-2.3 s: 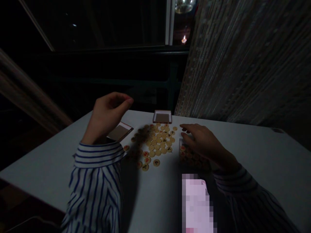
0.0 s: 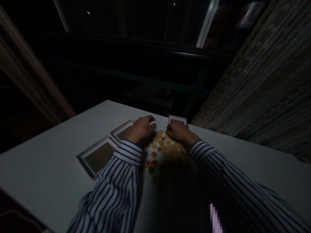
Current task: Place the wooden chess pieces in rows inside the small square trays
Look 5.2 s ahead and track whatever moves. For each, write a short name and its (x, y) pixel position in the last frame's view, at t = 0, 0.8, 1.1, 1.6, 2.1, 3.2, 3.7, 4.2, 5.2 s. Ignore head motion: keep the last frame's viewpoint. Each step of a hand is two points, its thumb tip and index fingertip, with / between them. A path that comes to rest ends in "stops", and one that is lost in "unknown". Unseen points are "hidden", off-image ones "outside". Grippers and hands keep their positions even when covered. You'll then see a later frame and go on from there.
round wooden chess piece with red character: hidden (166, 129) (166, 127) (172, 129) (180, 135) (199, 142) (203, 144) stops
left hand: (155, 124)/(155, 120) (154, 122)/(154, 119) (156, 121)/(157, 119) (169, 126)/(171, 129) (179, 132)/(180, 133) (204, 142)/(199, 140) (207, 142)/(207, 142) (208, 144)/(209, 142) (206, 144)/(204, 142)
right hand: (167, 132)/(168, 131) (166, 130)/(167, 128) (166, 128)/(166, 123) (172, 132)/(172, 125) (181, 139)/(180, 132) (202, 147)/(198, 140) (205, 144)/(202, 142) (208, 143)/(204, 144) (206, 150)/(202, 142)

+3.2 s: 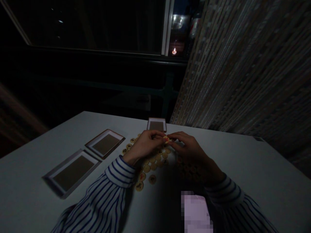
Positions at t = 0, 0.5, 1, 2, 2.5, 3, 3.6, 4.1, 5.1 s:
round wooden chess piece with red character: (166, 139) (170, 140) (171, 140) (172, 141) (181, 146) (181, 153) (179, 153) stops
left hand: (168, 139)/(167, 138) (171, 138)/(173, 138) (171, 140)/(175, 138) (171, 140)/(172, 138) (171, 142)/(170, 138) (172, 145)/(172, 143) (172, 146)/(172, 145) stops
right hand: (169, 143)/(166, 137) (170, 140)/(170, 139) (173, 138)/(171, 140) (173, 145)/(171, 139) (181, 148)/(181, 145) (183, 153)/(183, 153) (180, 153)/(182, 153) (179, 153)/(182, 153) (183, 153)/(181, 153)

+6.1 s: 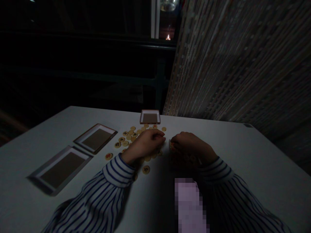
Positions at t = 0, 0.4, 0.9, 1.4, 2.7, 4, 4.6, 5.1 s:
left hand: (165, 138)/(166, 138) (165, 138)/(165, 137) (162, 134)/(163, 134) (162, 130)/(160, 121) (160, 124)/(156, 123) (113, 136)/(113, 131) (113, 142)/(115, 138) (116, 145)/(119, 143)
right hand: (176, 143)/(174, 144) (176, 143)/(174, 144) (179, 136)/(177, 134) (173, 135)/(168, 123) (178, 128)/(172, 127) (177, 124)/(175, 105) (161, 134)/(158, 120) (139, 137)/(136, 128)

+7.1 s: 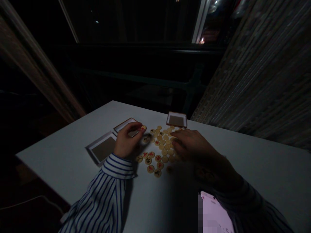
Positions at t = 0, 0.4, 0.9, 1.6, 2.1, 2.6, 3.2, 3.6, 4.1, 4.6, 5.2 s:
round wooden chess piece with red character: (143, 128) (151, 132) (157, 135) (179, 139) (205, 137) (204, 150) (206, 151) stops
left hand: (146, 130)/(142, 125) (153, 135)/(150, 128) (159, 138)/(158, 131) (183, 143)/(178, 136) (209, 139)/(203, 134) (207, 149)/(202, 146) stops
right hand: (175, 142)/(171, 136) (177, 141)/(173, 134) (198, 137)/(192, 127) (213, 144)/(205, 133) (223, 143)/(213, 131) (215, 149)/(206, 147) (215, 152)/(207, 153) (216, 152)/(207, 153) (217, 151)/(205, 151) stops

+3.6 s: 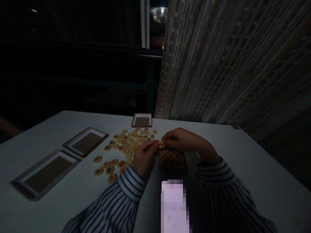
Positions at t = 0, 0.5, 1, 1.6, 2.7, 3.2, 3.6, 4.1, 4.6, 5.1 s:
right hand: (166, 142)/(161, 145) (166, 142)/(160, 144) (165, 141)/(159, 143) (166, 142)/(160, 143) (166, 141)/(160, 141) (165, 139)/(160, 140) (167, 136)/(161, 134) (167, 143)/(161, 137) stops

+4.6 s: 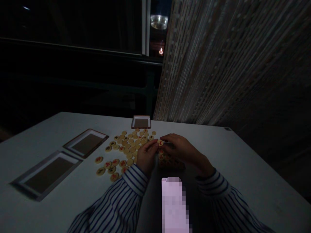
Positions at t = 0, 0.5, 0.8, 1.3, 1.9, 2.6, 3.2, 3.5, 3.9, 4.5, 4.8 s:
round wooden chess piece with red character: (161, 143) (162, 141) (164, 137) (167, 141) (168, 145) stops
left hand: (160, 144)/(159, 141) (160, 143)/(159, 141) (158, 149)/(159, 145) (158, 152)/(161, 147) (158, 154)/(163, 149) stops
right hand: (163, 147)/(159, 139) (164, 144)/(160, 137) (165, 141)/(163, 134) (167, 142)/(166, 140) (168, 147)/(169, 145) stops

